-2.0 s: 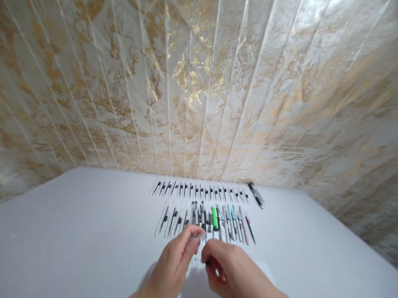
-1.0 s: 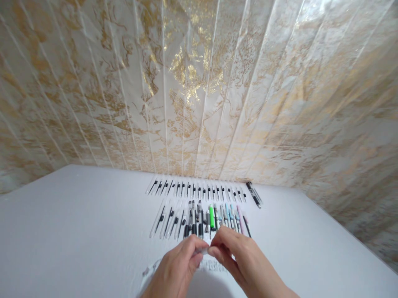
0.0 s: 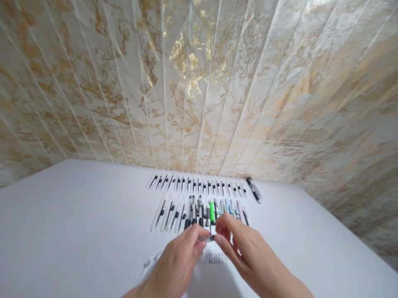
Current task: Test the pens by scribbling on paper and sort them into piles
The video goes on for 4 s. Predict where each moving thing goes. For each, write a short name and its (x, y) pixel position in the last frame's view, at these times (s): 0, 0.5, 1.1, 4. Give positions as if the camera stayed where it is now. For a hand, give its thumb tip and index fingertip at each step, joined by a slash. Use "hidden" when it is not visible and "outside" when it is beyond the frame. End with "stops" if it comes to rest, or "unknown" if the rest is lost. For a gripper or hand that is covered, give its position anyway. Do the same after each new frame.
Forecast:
translucent pen with black end: (204, 239) (205, 240) (205, 242) (250, 274)
right hand: (214, 233)/(217, 244) (212, 231)/(223, 254) (208, 235)/(219, 253) (223, 271)/(223, 271)

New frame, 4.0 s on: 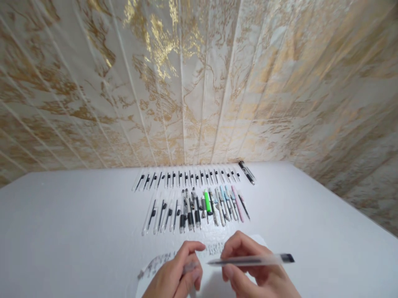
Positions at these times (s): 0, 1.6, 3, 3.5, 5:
translucent pen with black end: (252, 261) (252, 174) (255, 172) stops
translucent gel pen: (158, 218) hidden (131, 223) (130, 224) (210, 244)
right hand: (223, 265)/(223, 265) (256, 170)/(258, 167) (279, 166)/(274, 160) (223, 230)/(209, 222) (224, 214)/(220, 208)

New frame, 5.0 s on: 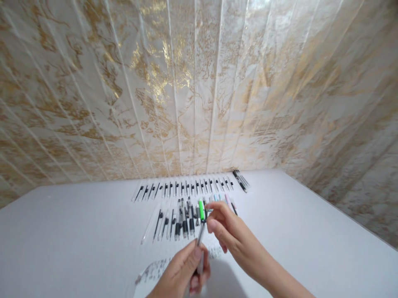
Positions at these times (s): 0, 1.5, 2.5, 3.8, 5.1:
translucent gel pen: (198, 246) (194, 245) (198, 243) (188, 233) (198, 251)
black pen end plug: hidden (211, 228) (215, 231) (214, 219) hidden
left hand: (201, 244)/(205, 266) (201, 249)/(204, 263) (204, 249)/(205, 259) (193, 237)/(192, 251) (202, 252)/(204, 264)
right hand: (210, 219)/(208, 214) (209, 231)/(208, 229) (206, 240)/(201, 228) (212, 217)/(207, 208) (201, 236)/(218, 241)

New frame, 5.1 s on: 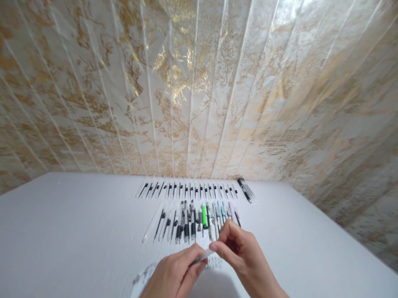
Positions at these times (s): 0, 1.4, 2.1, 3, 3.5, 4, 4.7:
translucent gel pen: (201, 257) (202, 254) (196, 275) (194, 264) (193, 254) (195, 259) (196, 256)
black pen end plug: hidden hidden (216, 268) (213, 259) (210, 248) (210, 254) (210, 252)
left hand: (205, 260)/(206, 273) (200, 258)/(207, 262) (204, 287)/outside (197, 275)/(187, 286) (196, 261)/(193, 276) (197, 264)/(194, 280) (197, 262)/(195, 277)
right hand: (207, 242)/(223, 251) (211, 237)/(229, 275) (216, 263)/(227, 281) (209, 247)/(224, 275) (213, 240)/(219, 262) (209, 243)/(223, 266) (207, 241)/(217, 258)

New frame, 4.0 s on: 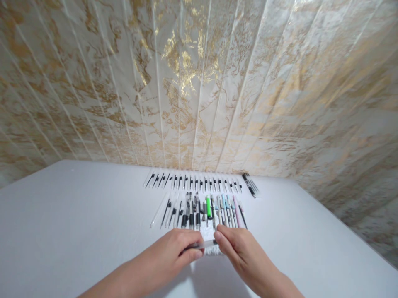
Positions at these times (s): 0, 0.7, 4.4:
translucent gel pen: (200, 245) (201, 242) (253, 240)
black pen end plug: (215, 242) (215, 239) (279, 245)
left hand: (202, 250)/(199, 263) (202, 248)/(200, 261) (182, 266)/(199, 239)
right hand: (214, 231)/(227, 253) (213, 230)/(221, 246) (232, 237)/(232, 243)

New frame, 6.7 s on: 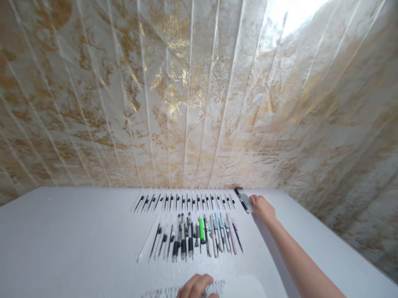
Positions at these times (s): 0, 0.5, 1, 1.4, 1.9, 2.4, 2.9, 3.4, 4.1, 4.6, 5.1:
translucent pen barrel: (146, 240) hidden hidden hidden (133, 246) (176, 276) (189, 285) (190, 288) (209, 297) (222, 290) (221, 257)
black ink refill: (154, 240) (149, 247) (142, 255) (137, 261) (158, 268) (185, 278) (241, 255) (234, 262) hidden hidden hidden
black pen end plug: (159, 230) (159, 230) (159, 230) (159, 230) (159, 230) (159, 230) (159, 230) (159, 230) (152, 242) (147, 250) (206, 251)
right hand: (249, 202)/(251, 199) (233, 239)/(228, 228) (224, 255)/(219, 248) (223, 257)/(218, 249) (223, 258)/(217, 250) (211, 280)/(199, 266) (272, 240)/(260, 250) (264, 247)/(252, 259) (218, 271)/(214, 284) (220, 261)/(214, 277) (222, 264)/(210, 248)

